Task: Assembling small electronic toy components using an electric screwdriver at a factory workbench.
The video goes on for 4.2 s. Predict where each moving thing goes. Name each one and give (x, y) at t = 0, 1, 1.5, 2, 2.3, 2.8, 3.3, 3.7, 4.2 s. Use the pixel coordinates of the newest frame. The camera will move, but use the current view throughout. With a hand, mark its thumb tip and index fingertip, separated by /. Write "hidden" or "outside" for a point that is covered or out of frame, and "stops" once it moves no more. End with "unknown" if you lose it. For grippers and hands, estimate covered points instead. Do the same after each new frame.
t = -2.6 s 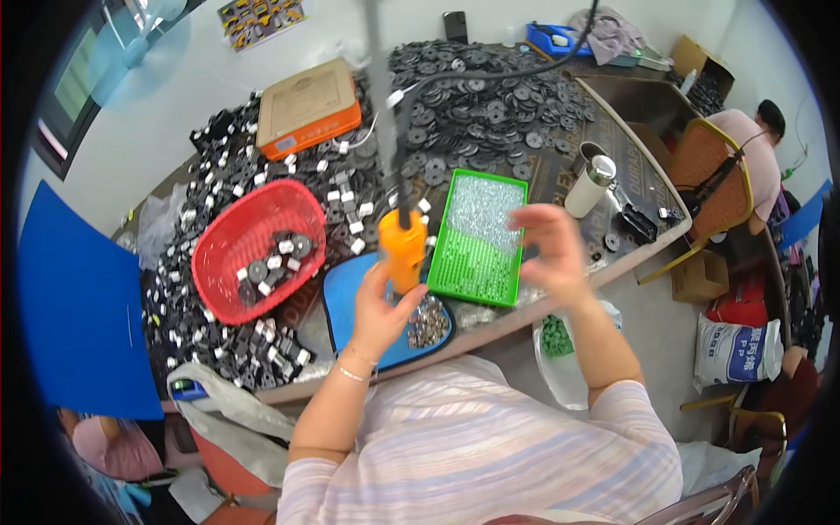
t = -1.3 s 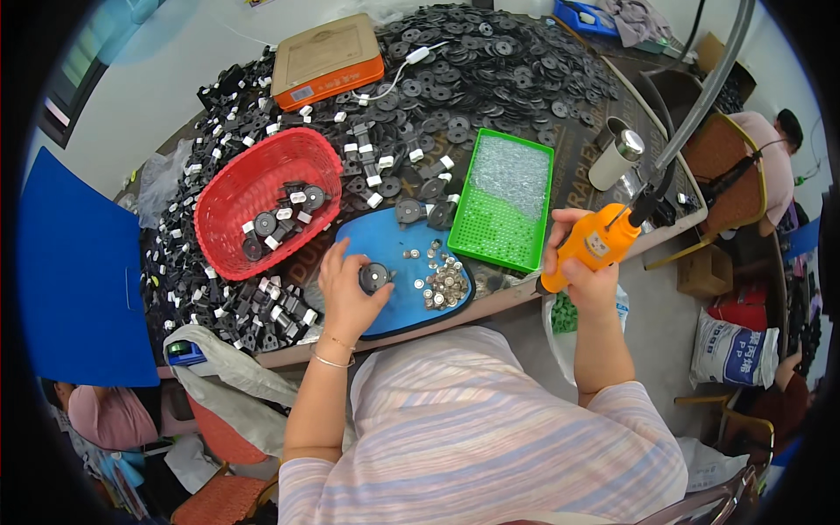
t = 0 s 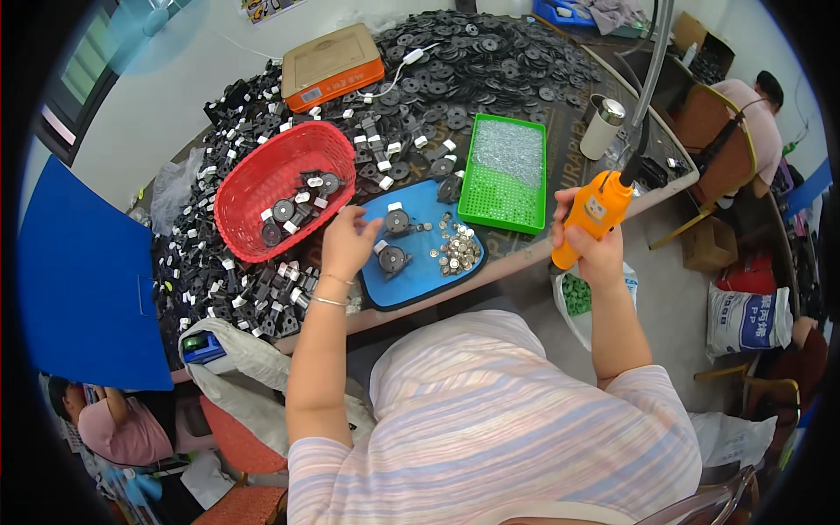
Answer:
orange electric screwdriver: (593, 217) (587, 210) (609, 200) (589, 177) (571, 140) (585, 155) (612, 180) (617, 194) (590, 190)
black wheel assembly with white clip: (450, 189) (450, 189) (450, 189) (450, 189) (444, 188) (432, 201) stops
black wheel assembly with white clip: (442, 168) (442, 168) (442, 168) (442, 168) (442, 168) (442, 168) (429, 170) (417, 161) (415, 263)
left hand: (379, 223)/(362, 213) (400, 276)/(376, 260) (387, 255)/(371, 244) (436, 216)/(454, 179) (436, 218)/(448, 189) (428, 225)/(429, 199) (434, 190)/(429, 166) (421, 173)/(414, 158) (448, 294)/(414, 253)
right hand: (565, 231)/(562, 192) (560, 232)/(562, 188) (585, 215)/(592, 175) (566, 193)/(568, 155) (547, 158)/(550, 126) (557, 175)/(563, 139) (578, 199)/(586, 152) (594, 212)/(594, 166) (561, 212)/(561, 162)

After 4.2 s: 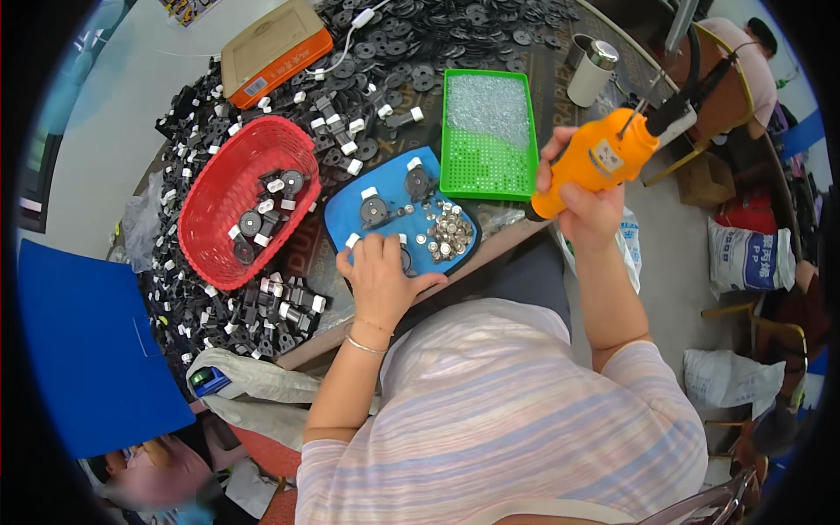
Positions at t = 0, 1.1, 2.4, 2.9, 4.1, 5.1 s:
orange electric screwdriver: (596, 160) (555, 122) (434, 185) (555, 113) (445, 197) (487, 161)
black wheel assembly with white clip: (400, 256) (407, 257) (412, 251) (413, 251) (411, 253) (428, 257)
left hand: (443, 279)/(398, 241) (419, 276)/(403, 243) (430, 268)/(408, 233) (430, 271)/(406, 239) (429, 266)/(409, 235) (438, 268)/(420, 242)
right hand: (564, 191)/(557, 126) (520, 131)/(523, 103) (394, 240)/(386, 203) (517, 120)/(518, 95) (399, 253)/(392, 210) (492, 205)/(441, 180)

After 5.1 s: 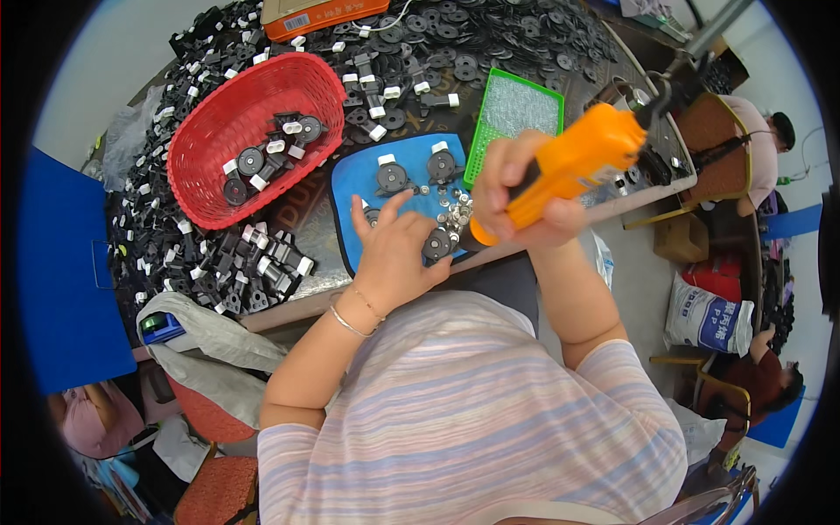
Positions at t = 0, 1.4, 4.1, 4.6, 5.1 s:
orange electric screwdriver: (567, 167) (591, 152) (577, 141) (572, 136) (546, 178)
black wheel assembly with white clip: (391, 176) (424, 243) (419, 236) stops
black wheel assembly with white clip: (437, 243) (227, 140) stops
left hand: (443, 257)/(430, 226) (438, 263)/(417, 227) (427, 254)/(414, 220) stops
right hand: (562, 207)/(514, 169) (555, 147)/(564, 128) (538, 142)/(544, 121) (536, 136)/(540, 118) (500, 208)/(485, 167)

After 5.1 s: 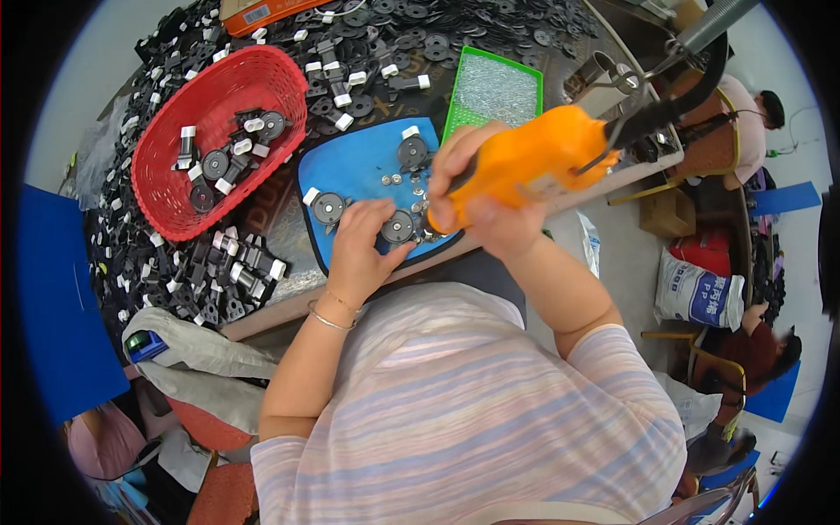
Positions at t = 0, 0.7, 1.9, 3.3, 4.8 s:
orange electric screwdriver: (525, 164) (425, 175) (579, 132) (407, 152) (557, 112)
black wheel assembly with white clip: (328, 207) (328, 207) (370, 229) (379, 229) (381, 224)
black wheel assembly with white clip: (398, 227) (388, 238) (221, 119) stops
left hand: (406, 247)/(393, 211) (403, 241)/(393, 211) (385, 246)/(370, 207) (401, 243)/(378, 217) (399, 242)/(375, 207)
right hand: (473, 201)/(455, 155) (382, 248)/(371, 198) (537, 130)/(551, 108) (353, 200)/(356, 159) (520, 110)/(523, 92)

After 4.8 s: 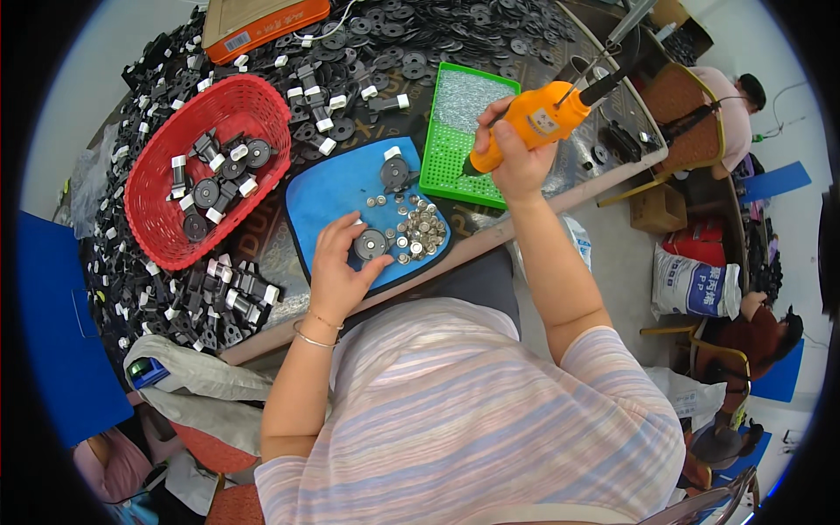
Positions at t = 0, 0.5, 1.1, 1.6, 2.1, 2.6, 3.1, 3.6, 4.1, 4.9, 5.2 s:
orange electric screwdriver: (533, 123) (534, 126) (532, 125) (519, 153) (395, 198) (553, 141) (566, 138) (543, 136) (546, 138) (517, 154) (435, 169)
black wheel assembly with white clip: (370, 244) hidden hidden (374, 243) (365, 253) (332, 217) (204, 160) stops
black wheel assembly with white clip: (395, 172) (395, 172) (395, 172) (395, 172) (395, 172) (395, 172) (392, 173) (364, 242) (368, 242) stops
right hand: (496, 124)/(498, 106) (497, 129)/(500, 109) (493, 128)/(498, 109) (489, 169)/(467, 134) (346, 255)/(343, 208) (544, 157)/(508, 109) (527, 135)/(536, 113) (499, 136)/(512, 113) (505, 137)/(512, 117) (466, 182)/(452, 142) (374, 217)/(372, 175)

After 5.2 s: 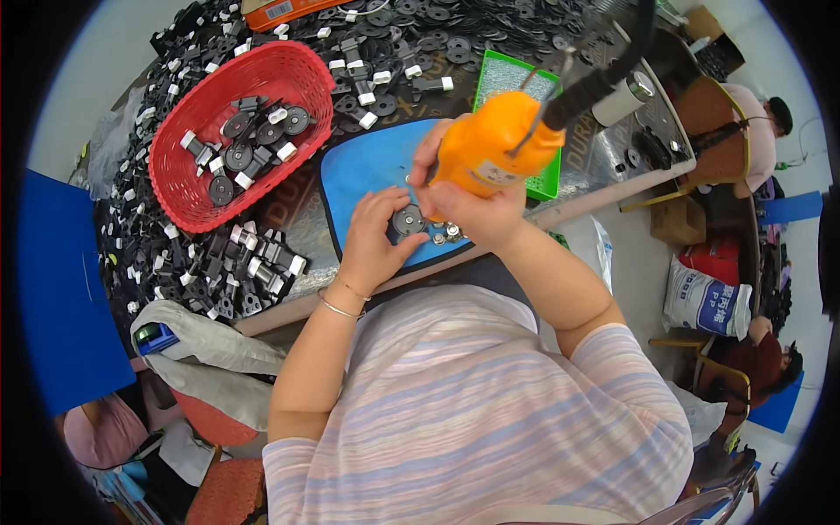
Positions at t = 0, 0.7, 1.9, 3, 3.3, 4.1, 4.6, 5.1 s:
orange electric screwdriver: (492, 148) (462, 158) (580, 119) (473, 152) (468, 157) (544, 157) (567, 159) hidden
left hand: (424, 238)/(407, 201) (422, 237)/(408, 201) (418, 238)/(400, 204) (427, 236)/(410, 200) (427, 236)/(412, 201) (409, 225)/(405, 219) (405, 231)/(399, 220) (405, 235)/(394, 223)
right hand: (427, 190)/(427, 148) (410, 221)/(403, 167) (538, 116)/(545, 102) (417, 194)/(413, 158) (412, 201)/(409, 165) (507, 183)/(480, 133) (569, 171)/(525, 126) unknown

